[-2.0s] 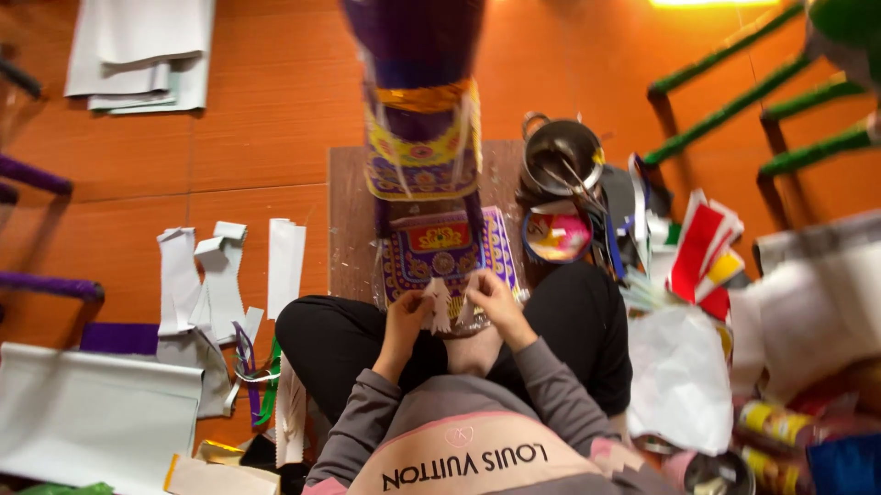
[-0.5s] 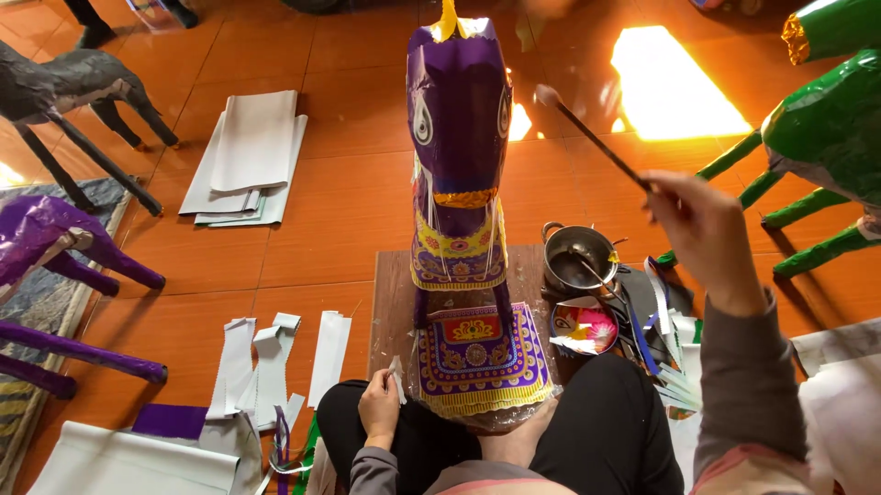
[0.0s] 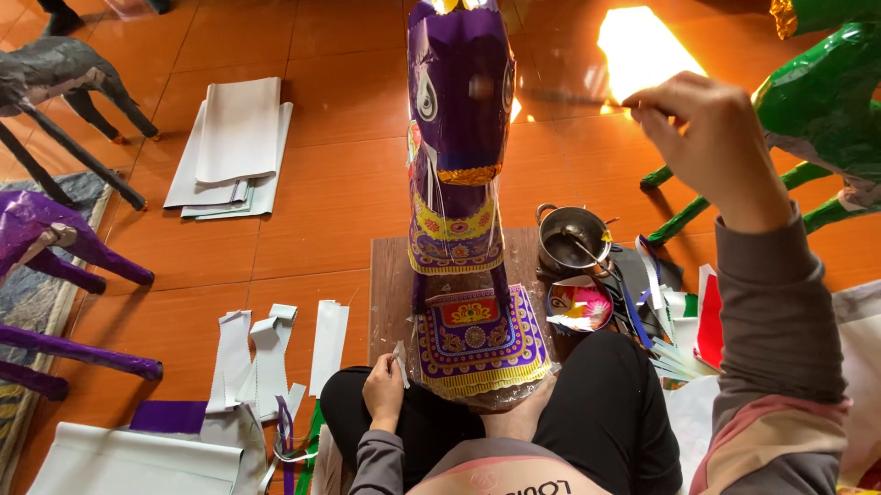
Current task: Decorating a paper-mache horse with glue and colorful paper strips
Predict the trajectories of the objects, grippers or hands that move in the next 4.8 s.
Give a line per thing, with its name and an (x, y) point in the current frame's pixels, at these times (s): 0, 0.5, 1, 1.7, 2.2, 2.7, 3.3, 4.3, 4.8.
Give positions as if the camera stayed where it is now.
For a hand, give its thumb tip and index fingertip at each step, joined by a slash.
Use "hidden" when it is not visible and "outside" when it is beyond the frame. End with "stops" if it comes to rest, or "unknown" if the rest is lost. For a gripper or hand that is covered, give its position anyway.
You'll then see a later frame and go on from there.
white fringed paper cutout: (401, 363) (401, 366) (401, 366) (402, 365) (402, 365) (400, 370) (404, 372) (478, 302) (470, 295)
long wooden glue brush: (557, 96) (587, 76) (539, 68) (549, 69) (571, 79) (550, 149) (627, 179) (578, 258) (578, 258)
left hand: (396, 362)/(396, 360) (397, 364)/(396, 361) (396, 365)/(396, 363) (397, 365)/(397, 363) (396, 365)/(395, 362) (395, 368)/(394, 365) (398, 369)/(397, 366) (470, 321)/(463, 292) (453, 315)/(447, 281)
right hand: (642, 107)/(630, 106) (644, 95)/(643, 84) (609, 78)/(597, 69) (638, 83)/(612, 71) (623, 117)/(619, 110) (601, 175)/(594, 166) (644, 218)/(642, 195) (486, 312)/(484, 300) (482, 305)/(481, 299)

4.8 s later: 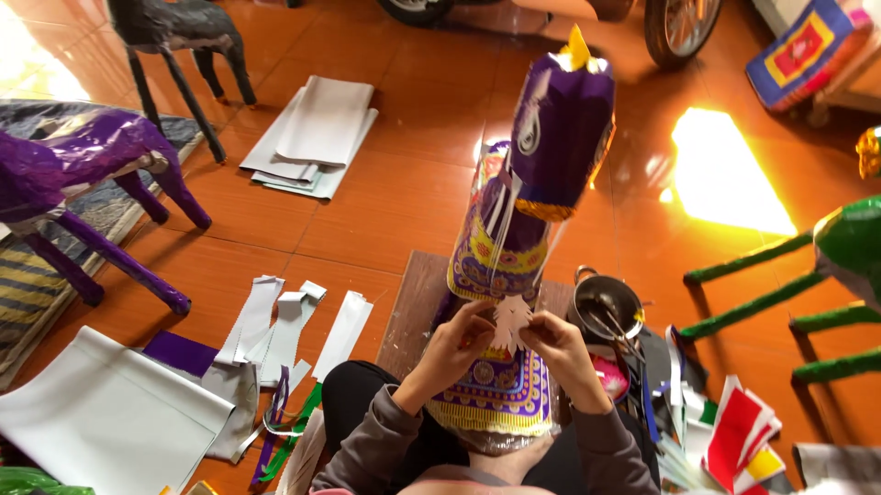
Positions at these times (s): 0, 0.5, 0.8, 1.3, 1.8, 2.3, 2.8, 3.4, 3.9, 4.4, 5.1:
white fringed paper cutout: (511, 322) (515, 311) (528, 306) (548, 225) (560, 140) (560, 133) (557, 132) (557, 140) (549, 141) (552, 129) (557, 142)
left hand: (490, 334)/(495, 301) (495, 329)/(498, 318) (501, 321)/(513, 305) (526, 259)/(542, 243) (534, 167)/(556, 134) (535, 160)/(551, 128) (536, 159)/(550, 127) (526, 162)/(556, 129) (493, 201)/(533, 178) (493, 198)/(512, 170) (475, 203)/(518, 175)
right hand: (518, 335)/(519, 329) (517, 329)/(520, 321) (533, 323)/(538, 311) (554, 254)/(560, 252) (580, 155)/(586, 130) (579, 153)/(583, 132) (573, 157)/(577, 134) (610, 182)/(590, 143) (589, 216)/(569, 183) (530, 179)/(526, 129) (585, 224)/(592, 172)

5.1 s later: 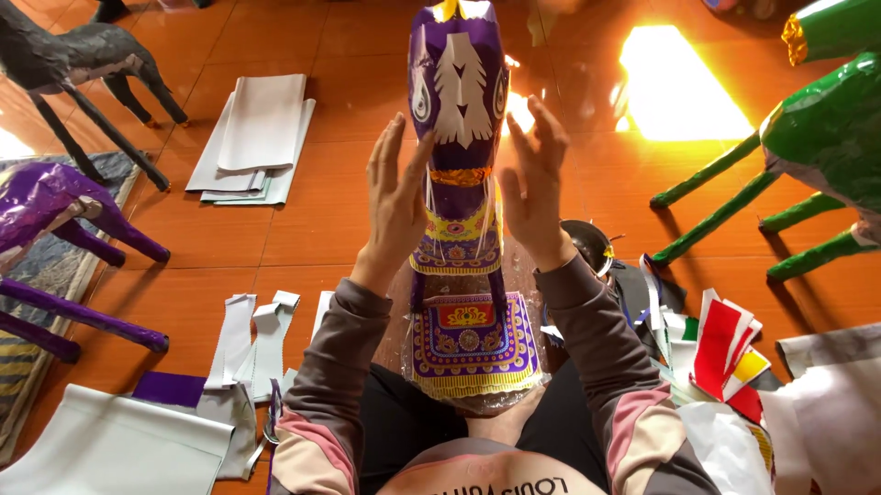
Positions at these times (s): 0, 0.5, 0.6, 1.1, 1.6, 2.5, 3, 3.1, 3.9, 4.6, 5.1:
left hand: (403, 173)/(432, 134) (393, 277)/(400, 257) (386, 305)/(389, 285) (365, 352)/(363, 337) (367, 352)/(365, 337) (367, 354)/(365, 341) (369, 353)/(370, 347) (369, 353)/(370, 348) (372, 355)/(376, 350) stops
right hand: (510, 170)/(506, 113) (534, 288)/(533, 276) (531, 321)/(531, 316) (522, 345)/(519, 354) (590, 328)/(580, 337) (620, 304)/(635, 302) (631, 299)/(639, 299) (634, 300)/(641, 300) (648, 326)/(648, 330) (583, 326)/(575, 315) (580, 330)/(586, 321)

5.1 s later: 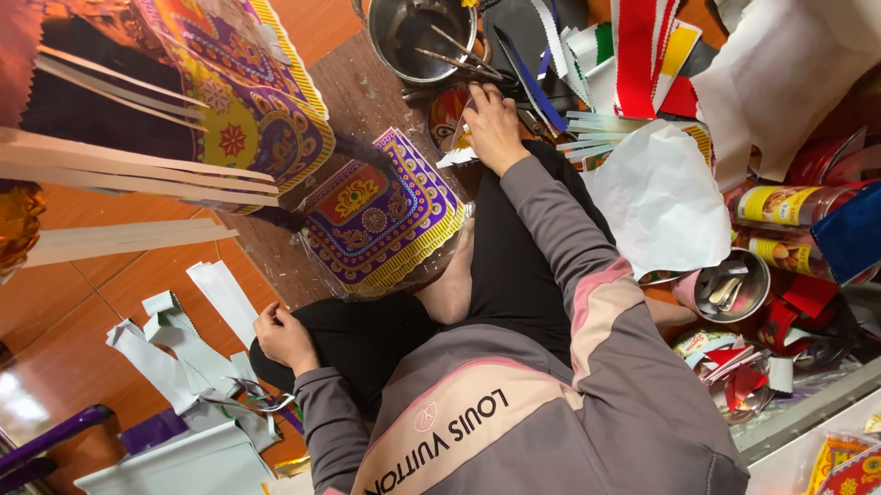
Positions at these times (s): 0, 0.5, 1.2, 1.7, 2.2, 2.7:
rounded white paper sheet: (661, 197) (661, 197) (661, 197) (661, 197) (685, 232) (712, 224)
left hand: (276, 312)/(278, 305) (280, 312)/(279, 307) (282, 310)/(282, 306) (296, 300)/(296, 301) (295, 306)/(290, 307) (293, 310)/(288, 308)
right hand: (470, 135)/(471, 119) (459, 145)/(466, 123) (471, 165)/(464, 120) (638, 227)/(653, 214) (663, 265)/(670, 260) (653, 267)/(684, 254)

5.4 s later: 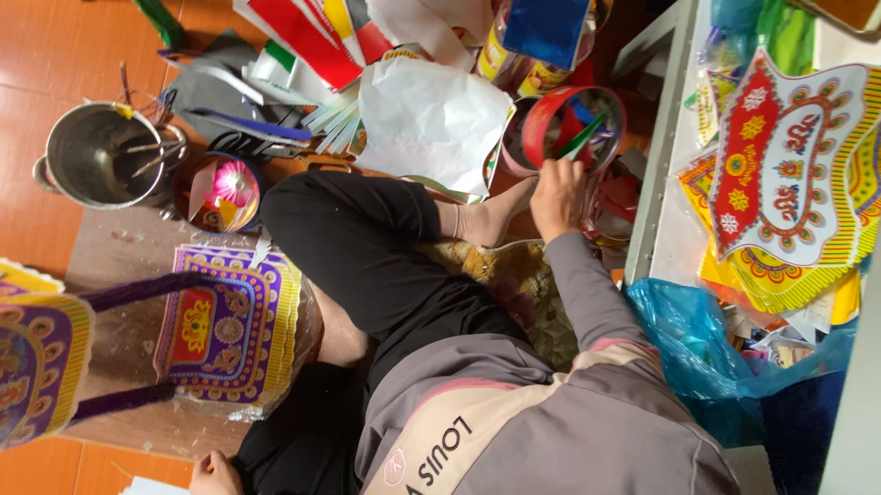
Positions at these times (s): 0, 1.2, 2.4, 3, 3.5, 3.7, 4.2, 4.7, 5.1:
red round tin of paper scraps: (574, 131) (296, 110) (310, 118) stops
small gold paper piece: hidden hidden hidden (246, 188) (268, 321) (255, 364) (263, 360) (242, 394) (239, 419)
left hand: (212, 451)/(217, 450) (218, 456)/(214, 451) (215, 457)/(212, 451) (241, 378)/(225, 369) (261, 333)/(257, 327) (252, 370)/(251, 363) (260, 365)/(261, 361) (240, 395)/(242, 397) (242, 420)/(238, 423)
right hand: (550, 171)/(545, 173) (314, 94)/(299, 92) (290, 113)/(292, 108) (242, 187)/(241, 189) (256, 307)/(261, 312) (271, 140)/(273, 146) (294, 124)/(293, 121) (295, 121)/(297, 119) (296, 129)/(299, 127)

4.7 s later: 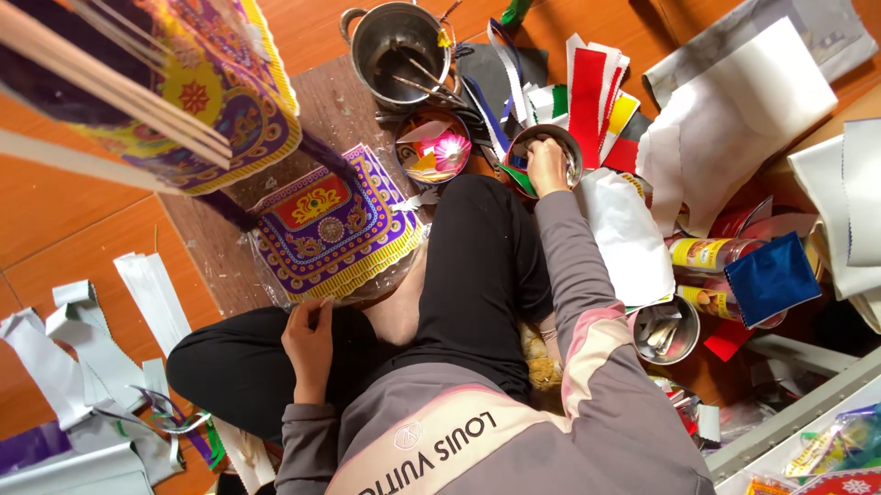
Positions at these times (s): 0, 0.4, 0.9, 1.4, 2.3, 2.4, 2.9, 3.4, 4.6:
small gold paper piece: (328, 301) (303, 312) (264, 320) (265, 317) (236, 297) (236, 294) (240, 294) hidden (212, 283)
small gold paper piece: hidden hidden hidden hidden (372, 65) (370, 68) (363, 69) (320, 147) (204, 281)
left hand: (326, 301)/(326, 303) (304, 315)/(299, 314) (262, 323)/(261, 323) (263, 323)/(261, 321) (234, 299)/(234, 296) (233, 296)/(234, 294) (236, 297)/(238, 296) (232, 298)/(229, 289) (219, 287)/(223, 268)
right hand: (527, 150)/(529, 150) (521, 154)/(524, 155) (523, 151)/(524, 147) (525, 152)/(528, 150) (378, 64)/(370, 63) (375, 66)/(369, 68) (367, 72)/(361, 72) (326, 151)/(320, 139) (218, 293)/(197, 290)

